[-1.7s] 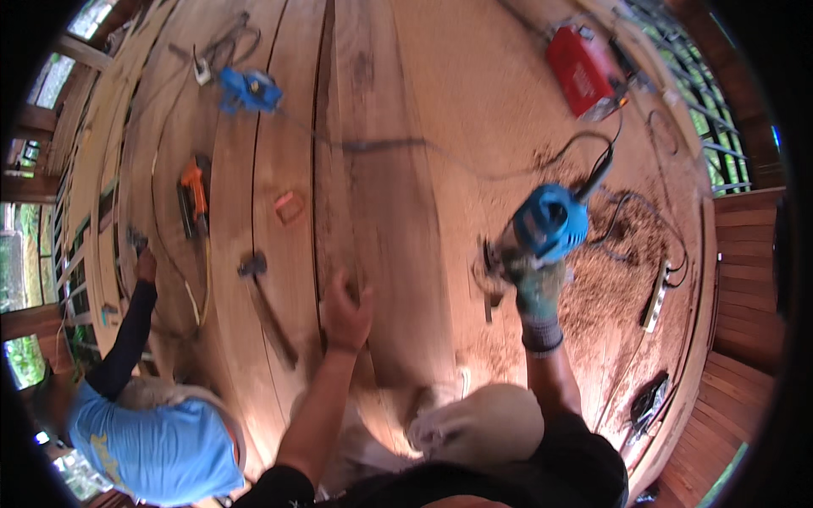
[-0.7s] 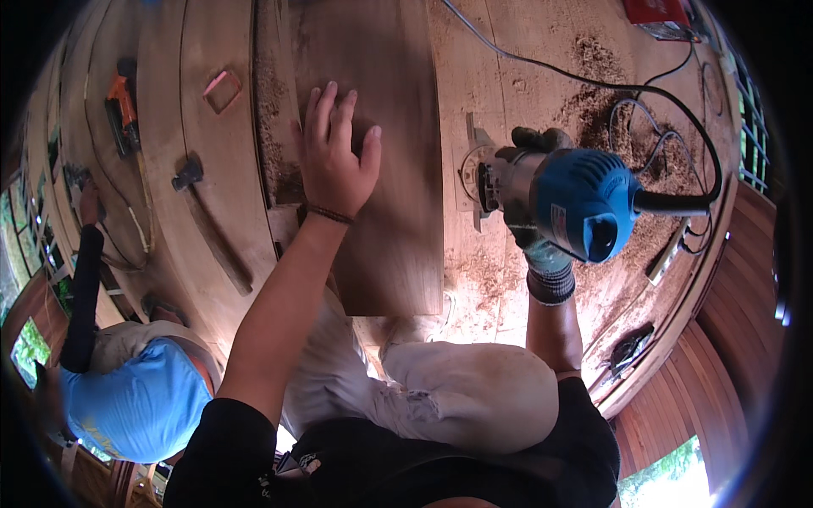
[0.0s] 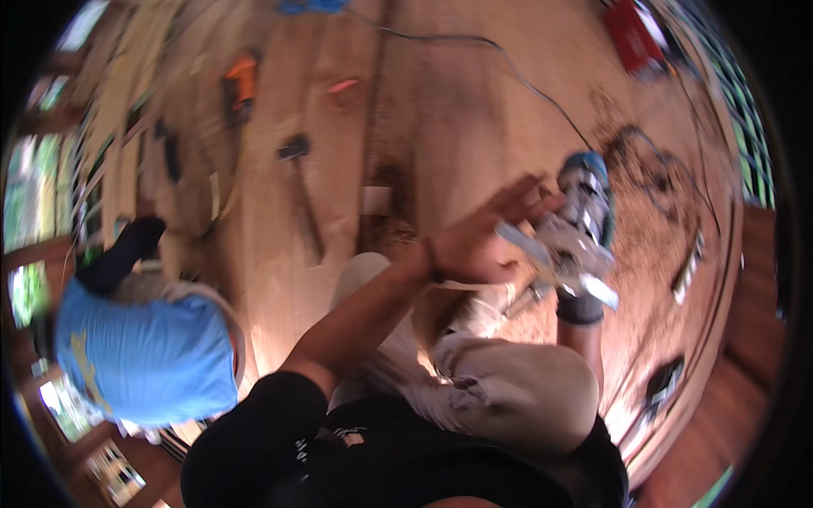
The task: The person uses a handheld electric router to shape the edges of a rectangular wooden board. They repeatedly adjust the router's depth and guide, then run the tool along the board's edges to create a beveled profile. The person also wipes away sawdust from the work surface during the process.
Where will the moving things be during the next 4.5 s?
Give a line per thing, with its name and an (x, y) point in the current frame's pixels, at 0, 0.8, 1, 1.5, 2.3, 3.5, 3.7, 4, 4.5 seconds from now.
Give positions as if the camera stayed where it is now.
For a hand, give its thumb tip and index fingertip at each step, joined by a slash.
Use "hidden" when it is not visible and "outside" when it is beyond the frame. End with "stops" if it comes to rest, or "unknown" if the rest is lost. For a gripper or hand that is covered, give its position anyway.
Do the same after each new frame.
blue handheld electric router with metal edge guide: (575, 226) (503, 229) (503, 223) (511, 186) (511, 164) (507, 186) (498, 194) (488, 210) (486, 215)
left hand: (524, 268)/(551, 192) (514, 254)/(516, 207) (519, 252)/(508, 198) (538, 231)/(512, 171) (535, 194)/(513, 146) (522, 207)/(501, 158) (514, 212)/(496, 170) (506, 229)/(488, 185) (506, 231)/(496, 197)
right hand: (603, 199)/(564, 185) (547, 218)/(520, 203) (529, 247)/(523, 219) (574, 237)/(546, 226) (591, 210)/(595, 175) (563, 218)/(562, 190) (558, 229)/(562, 195) (546, 251)/(562, 199) (549, 251)/(557, 215)

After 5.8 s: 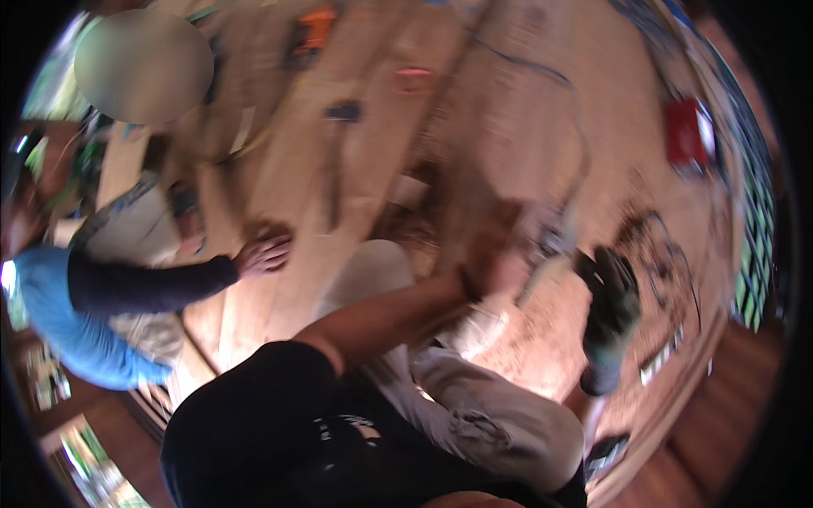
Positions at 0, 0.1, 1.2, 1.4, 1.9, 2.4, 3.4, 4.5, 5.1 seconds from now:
blue handheld electric router with metal edge guide: (541, 239) (539, 237) (530, 241) (534, 243) (531, 241) (532, 242) (528, 250) (557, 266) (524, 202)
left hand: (550, 251)/(550, 216) (547, 256)/(548, 216) (534, 270)/(538, 213) (523, 301)/(540, 207) (477, 313)/(525, 174) (480, 313)/(542, 185) (479, 319)/(536, 198) (559, 287)/(570, 239) (533, 246)/(542, 204)
right hand: (595, 295)/(595, 254) (591, 290)/(600, 254) (578, 289)/(609, 247) (582, 297)/(607, 249) (583, 295)/(600, 253) (581, 297)/(599, 252) (570, 291)/(594, 271) (602, 265)/(612, 262) (602, 259)/(629, 240)

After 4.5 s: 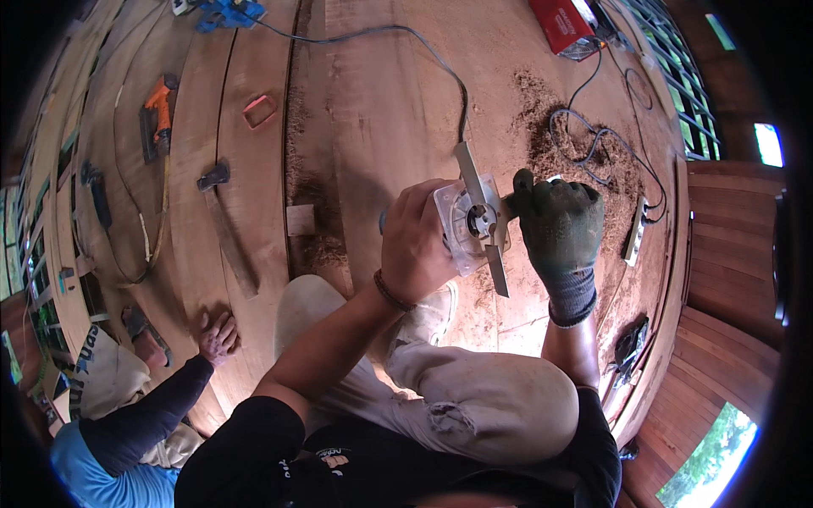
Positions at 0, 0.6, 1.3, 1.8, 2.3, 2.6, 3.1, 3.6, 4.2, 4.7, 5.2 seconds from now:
blue handheld electric router with metal edge guide: (462, 222) (395, 178) (394, 194) (372, 201) (474, 225) (510, 195) (490, 213) (499, 181) (516, 213) (496, 221) (489, 233)
left hand: (478, 240)/(460, 189) (428, 215)/(414, 170) (409, 235)/(397, 185) (380, 216)/(372, 172) (480, 271)/(490, 207) (468, 236)/(491, 210) (513, 222)/(487, 181) (508, 216)/(470, 154) (385, 207)/(357, 182) (369, 201)/(341, 184) (369, 202)/(341, 184)
right hand: (513, 196)/(522, 187) (503, 194)/(523, 160) (475, 215)/(477, 181) (460, 295)/(443, 283) (500, 197)/(460, 189) (570, 174)/(493, 153) (519, 217)/(501, 187) (512, 226)/(504, 190) (496, 229)/(513, 183) (455, 231)/(483, 180) (451, 250)/(475, 197)

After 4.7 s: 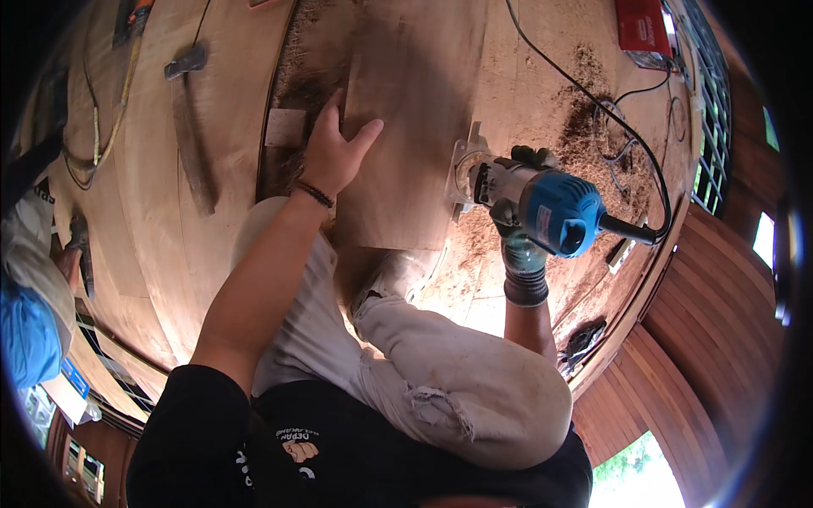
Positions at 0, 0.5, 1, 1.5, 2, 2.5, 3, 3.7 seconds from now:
blue handheld electric router with metal edge guide: (533, 201) (518, 210) (518, 205) (531, 148) (526, 150) (568, 199) (547, 201) (514, 216)
left hand: (378, 122)/(344, 93) (377, 123)/(346, 93) (381, 118)/(341, 77) (381, 118)/(344, 73) (382, 116)/(341, 76) (370, 185)/(327, 158) (340, 187)/(315, 152) (296, 204)/(284, 180)
right hand: (484, 196)/(530, 148) (470, 214)/(513, 161) (484, 202)/(519, 155) (486, 150)/(512, 123) (483, 153)/(502, 135) (547, 199)/(560, 183) (515, 205)/(523, 198) (503, 234)/(515, 222)

